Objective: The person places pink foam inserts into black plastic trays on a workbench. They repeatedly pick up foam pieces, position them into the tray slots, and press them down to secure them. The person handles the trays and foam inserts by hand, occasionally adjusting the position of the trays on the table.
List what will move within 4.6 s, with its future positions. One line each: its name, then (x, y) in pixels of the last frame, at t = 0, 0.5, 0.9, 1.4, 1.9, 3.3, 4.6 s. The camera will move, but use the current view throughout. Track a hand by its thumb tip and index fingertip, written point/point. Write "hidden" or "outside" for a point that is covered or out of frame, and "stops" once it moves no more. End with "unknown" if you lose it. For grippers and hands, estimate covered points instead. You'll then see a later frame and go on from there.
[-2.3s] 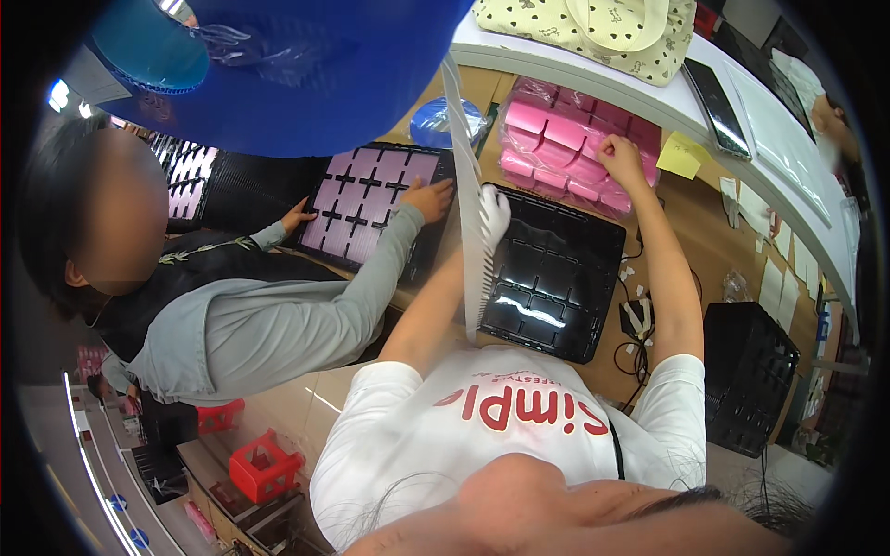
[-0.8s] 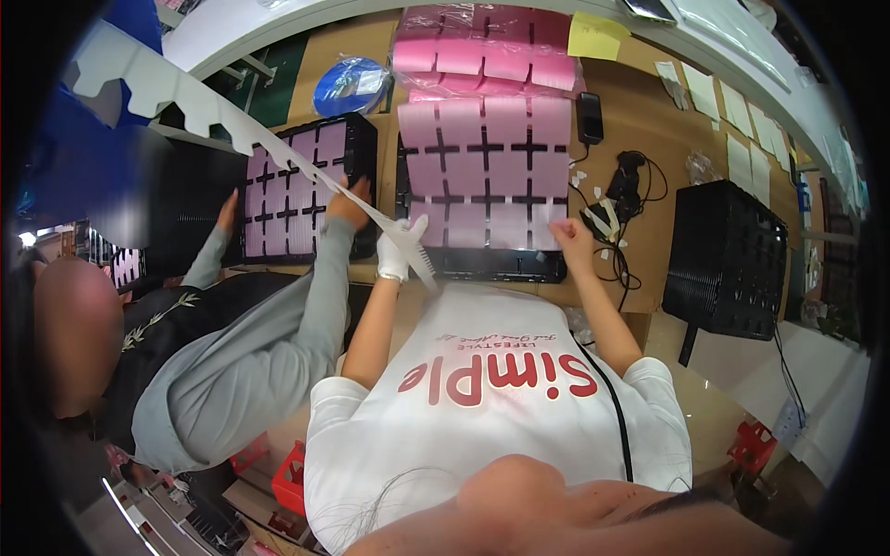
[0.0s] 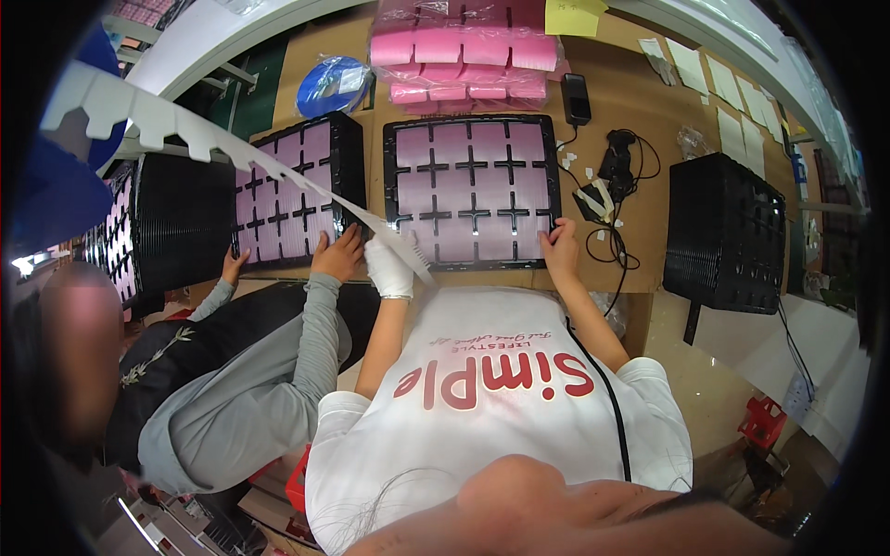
left hand: (407, 235)/(383, 235) (427, 154)/(417, 136) (414, 157)/(401, 140) (422, 272)/(416, 252) (393, 253)/(388, 238) (407, 244)/(391, 238) (411, 239)/(397, 236)
right hand: (544, 231)/(558, 223) (524, 150)/(524, 129) (540, 149)/(546, 128) (538, 260)/(543, 236) (556, 253)/(559, 230) (579, 229)/(568, 221) (547, 239)/(566, 226)

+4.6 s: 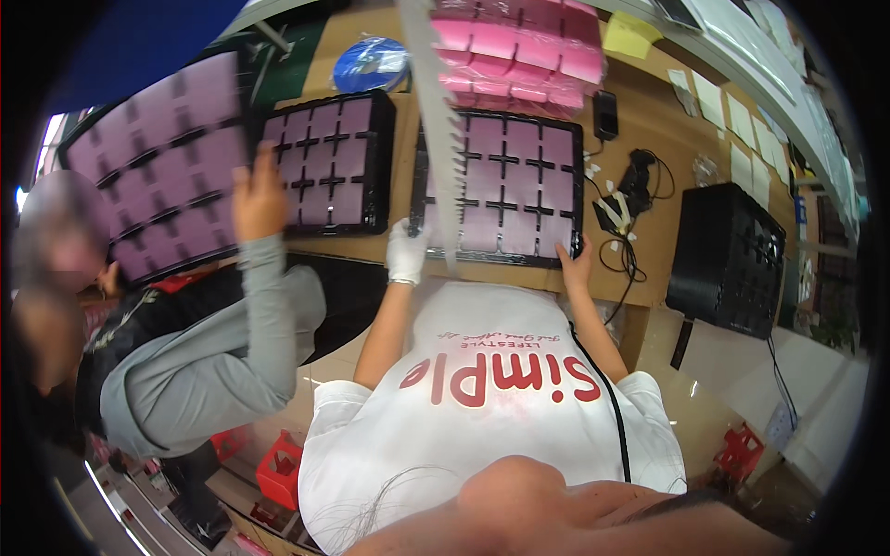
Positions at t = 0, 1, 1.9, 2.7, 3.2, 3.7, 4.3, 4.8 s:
right hand: (561, 243)/(580, 233) (578, 154)/(586, 146) (617, 201)/(616, 193) (614, 208)/(614, 201) stops

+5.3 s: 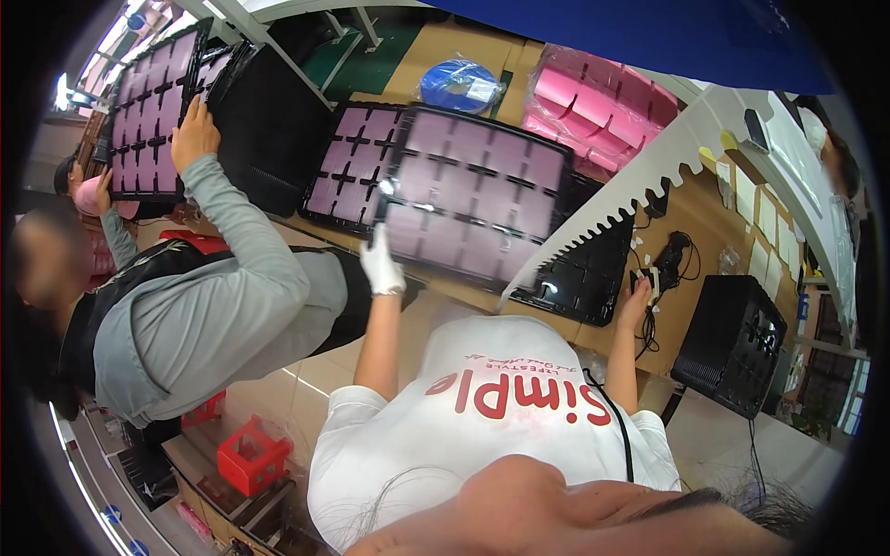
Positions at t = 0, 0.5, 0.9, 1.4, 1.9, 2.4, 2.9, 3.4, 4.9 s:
pink foam insert sheet: (473, 197) (392, 173) (387, 172) (401, 165) stops
black plastic tray: (473, 197) (393, 174) (388, 173) (403, 165) stops
white strip of adhesive tabs: (626, 188) (626, 188) (626, 188) (563, 186) (540, 175) (372, 114) (321, 246) (334, 225) (408, 184)
left hand: (382, 224)/(371, 233) (312, 200)/(296, 209) (442, 233)/(443, 197) (522, 294)/(516, 282) (522, 259)/(517, 264) (469, 263)/(466, 273) (470, 264)/(467, 273) (474, 260)/(470, 266) (518, 260)/(511, 268)
right hand: (646, 282)/(646, 274) (646, 288)/(646, 281) (635, 279)/(635, 271) (560, 273)/(554, 262) (525, 282)/(527, 280) (504, 271)/(506, 268) (509, 169)/(513, 169) (508, 175)/(514, 171) (605, 207)/(610, 209)

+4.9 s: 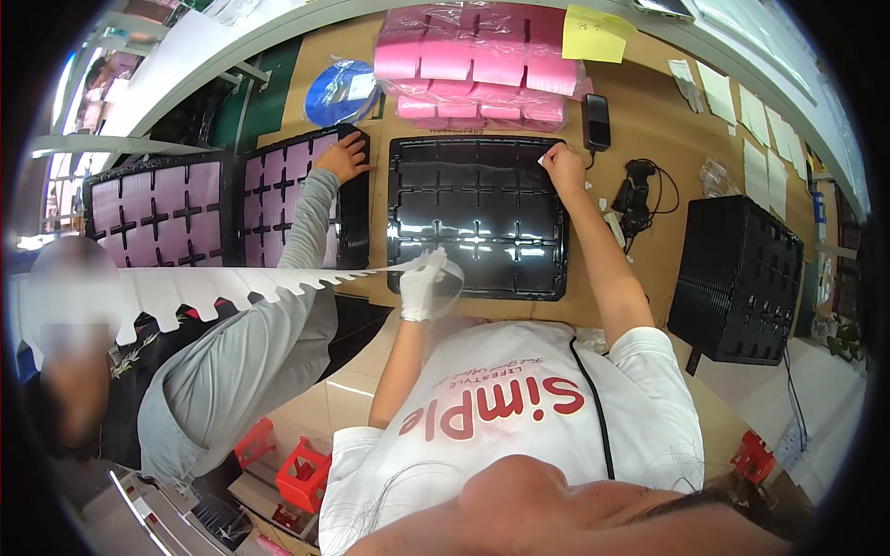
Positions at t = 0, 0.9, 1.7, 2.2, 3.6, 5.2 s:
white strip of adhesive tabs: (222, 285) (336, 199) (253, 217) (244, 239) (232, 248) (226, 294)
left hand: (443, 254)/(442, 261) (430, 269)/(429, 264) (398, 276)/(397, 274) (405, 282)/(406, 277) (456, 268)/(451, 281) (425, 310)/(423, 315)
right hand: (542, 157)/(549, 158) (441, 277)/(443, 272) (421, 261)/(424, 255) (438, 266)/(435, 262) (540, 265)/(543, 264) (584, 286)/(592, 282)

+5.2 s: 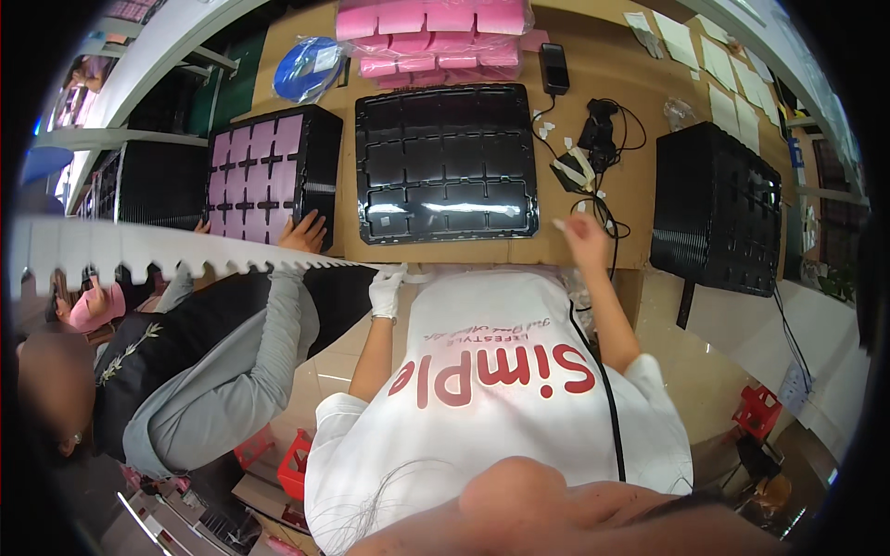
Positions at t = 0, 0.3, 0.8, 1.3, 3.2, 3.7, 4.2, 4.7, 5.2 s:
pink foam insert sheet: hidden hidden (426, 13) (427, 17) (434, 41) (443, 101) (446, 160) stops
white strip of adhesive tabs: (202, 252) (191, 268) (185, 312) (218, 111) stops
left hand: (402, 267)/(401, 272) (398, 281)/(388, 289) (395, 287)/(378, 282) (351, 176)/(346, 169) (334, 100)/(358, 91) (374, 170)/(375, 185) (380, 212)/(375, 234) (379, 215)/(375, 234) (381, 219)/(369, 228)
right hand: (560, 224)/(568, 221) (631, 272)/(635, 266) (454, 33)/(451, 24) (462, 28)/(465, 20) (502, 73)/(512, 65) (515, 159)/(517, 160) (516, 200)/(527, 205) stops

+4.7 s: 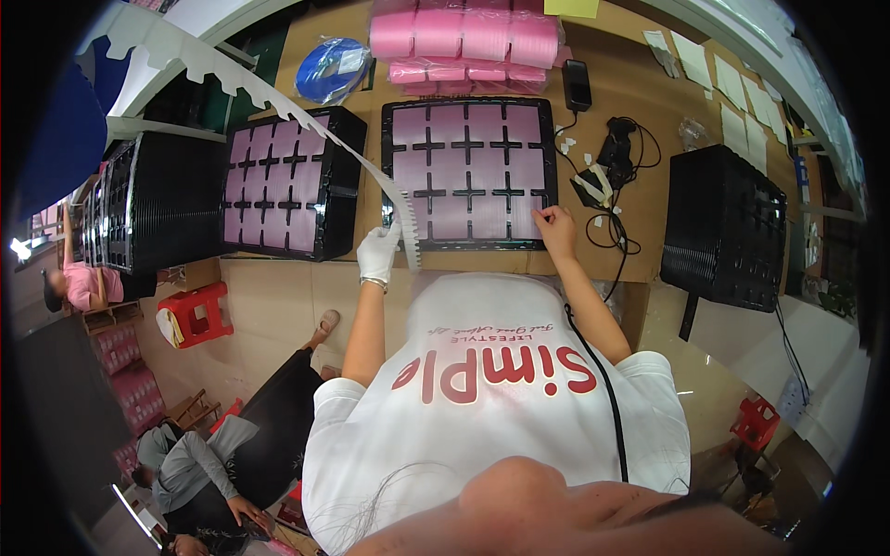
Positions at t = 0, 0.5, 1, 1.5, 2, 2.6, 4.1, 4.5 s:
black plastic tray: (469, 172) (469, 172) (469, 172) (469, 172) (469, 172) (443, 154) (278, 186) (280, 183)
pink foam insert sheet: (467, 171) (469, 172) (469, 174) (468, 172) (470, 172) (437, 156) (271, 189) (276, 185)
left hand: (401, 223)/(396, 241) (403, 227)/(389, 234) (415, 149)/(409, 131) (425, 216)/(430, 196) (373, 226)/(392, 215) (356, 207)/(341, 199) (337, 231)/(317, 209) (338, 254)/(314, 234)
right hand: (533, 213)/(544, 216) (536, 216)/(546, 218) (520, 142)/(524, 119) (529, 223)/(527, 197) (536, 239)/(543, 213) (569, 208)/(578, 193) (526, 193)/(523, 179) (529, 195)/(516, 190)

